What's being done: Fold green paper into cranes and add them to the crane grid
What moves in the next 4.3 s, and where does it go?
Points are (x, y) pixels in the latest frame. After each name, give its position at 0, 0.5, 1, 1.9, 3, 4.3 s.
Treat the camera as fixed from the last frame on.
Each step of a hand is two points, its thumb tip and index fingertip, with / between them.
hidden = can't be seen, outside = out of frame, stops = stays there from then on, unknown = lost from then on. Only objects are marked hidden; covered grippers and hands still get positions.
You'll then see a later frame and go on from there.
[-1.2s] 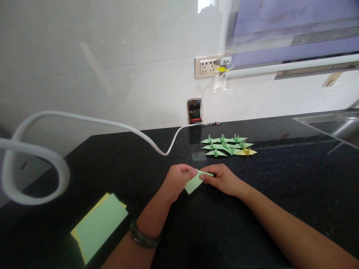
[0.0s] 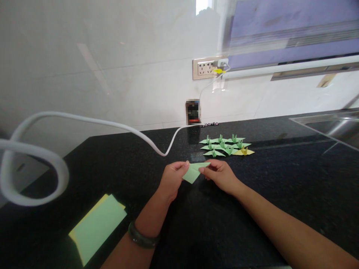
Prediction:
folded green origami paper: (193, 172) (194, 164) (199, 174) (191, 175) (194, 178) (193, 174)
left hand: (189, 162)/(192, 166) (192, 165)/(193, 172) (197, 170)/(199, 173) (191, 167)/(196, 169) (196, 169)/(196, 173) (193, 166)/(193, 171)
right hand: (202, 169)/(201, 171) (205, 170)/(199, 167) (204, 166)/(201, 162) (202, 176)/(194, 174) (201, 174)/(199, 171) (209, 174)/(207, 176)

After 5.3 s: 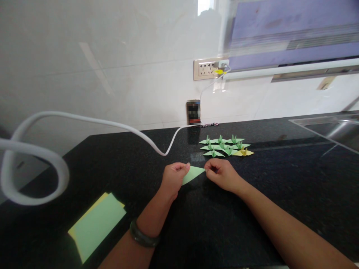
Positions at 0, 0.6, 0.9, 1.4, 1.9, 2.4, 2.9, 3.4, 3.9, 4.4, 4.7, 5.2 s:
folded green origami paper: (192, 173) (194, 178) (196, 180) (197, 181) (197, 181) (188, 167) (195, 170) stops
left hand: (191, 165)/(192, 170) (194, 168)/(198, 173) (196, 172)/(196, 174) (196, 172)/(198, 174) (195, 171)/(196, 175) (184, 160)/(184, 165) (190, 164)/(189, 172) stops
right hand: (210, 172)/(207, 174) (202, 171)/(200, 172) (200, 174)/(198, 176) (202, 173)/(200, 175) (203, 175)/(201, 180) (207, 169)/(207, 176) (199, 178)/(198, 180) stops

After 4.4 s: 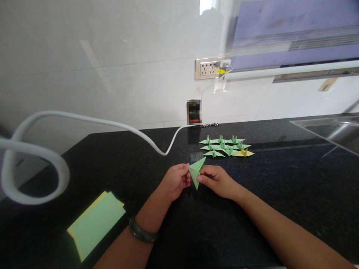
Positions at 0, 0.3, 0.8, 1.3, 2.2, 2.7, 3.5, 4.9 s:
folded green origami paper: (196, 170) (196, 170) (197, 172) (197, 172) (200, 167) (206, 172) (205, 178) (203, 178)
left hand: (191, 164)/(190, 172) (191, 164)/(190, 173) (191, 165)/(191, 173) (192, 166)/(191, 173) (191, 164)/(192, 169) (196, 169)/(197, 172) (196, 168)/(197, 179) (197, 170)/(195, 178)
right hand: (198, 179)/(198, 182) (199, 178)/(198, 181) (199, 178)/(198, 180) (199, 178)/(199, 180) (204, 172)/(204, 177) (202, 175)/(199, 172) (205, 177)/(200, 177) (205, 176)/(198, 173)

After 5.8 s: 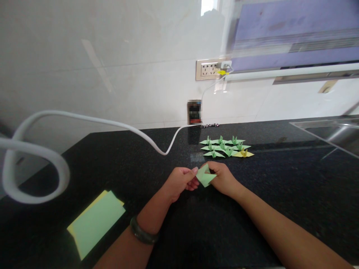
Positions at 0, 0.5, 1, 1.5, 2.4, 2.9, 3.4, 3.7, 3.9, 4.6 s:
folded green origami paper: (205, 176) (206, 179) (206, 175) (199, 165) (198, 166) (197, 164) (197, 168) (196, 170) stops
left hand: (198, 168)/(199, 180) (201, 172)/(200, 179) (201, 173)/(200, 179) (197, 167)/(196, 175) (198, 169)/(200, 174) (194, 166)/(199, 173) (195, 167)/(201, 166) (196, 169)/(200, 167) stops
right hand: (203, 174)/(201, 176) (202, 177)/(200, 175) (204, 171)/(203, 172) (207, 164)/(203, 170) (207, 162)/(205, 166) (208, 163)/(207, 164) (204, 168)/(203, 170) (204, 170)/(204, 174) stops

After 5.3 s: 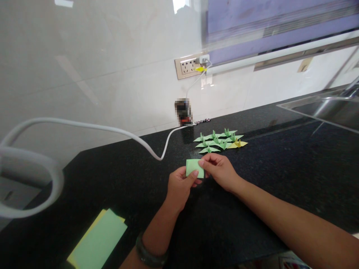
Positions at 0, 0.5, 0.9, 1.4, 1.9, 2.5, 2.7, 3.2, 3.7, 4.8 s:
left hand: (198, 171)/(199, 169) (197, 172)/(197, 176) (196, 171)/(196, 174) (193, 169)/(193, 177) (181, 165)/(191, 180) (199, 174)/(198, 181) (204, 177)/(203, 179) (198, 172)/(199, 177) (194, 171)/(193, 180) (198, 174)/(200, 178)

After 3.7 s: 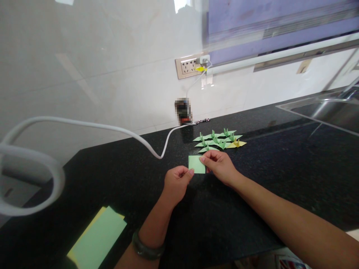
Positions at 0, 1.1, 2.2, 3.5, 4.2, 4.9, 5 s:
folded green origami paper: (196, 164) (195, 168) (190, 169) (190, 171) stops
left hand: (194, 170)/(192, 179) (197, 173)/(199, 176) (189, 166)/(191, 166) (185, 164)/(191, 165) stops
right hand: (202, 158)/(204, 163) (198, 168)/(199, 168) (197, 169)/(200, 166) (198, 173)/(189, 166) (196, 175)/(188, 171) stops

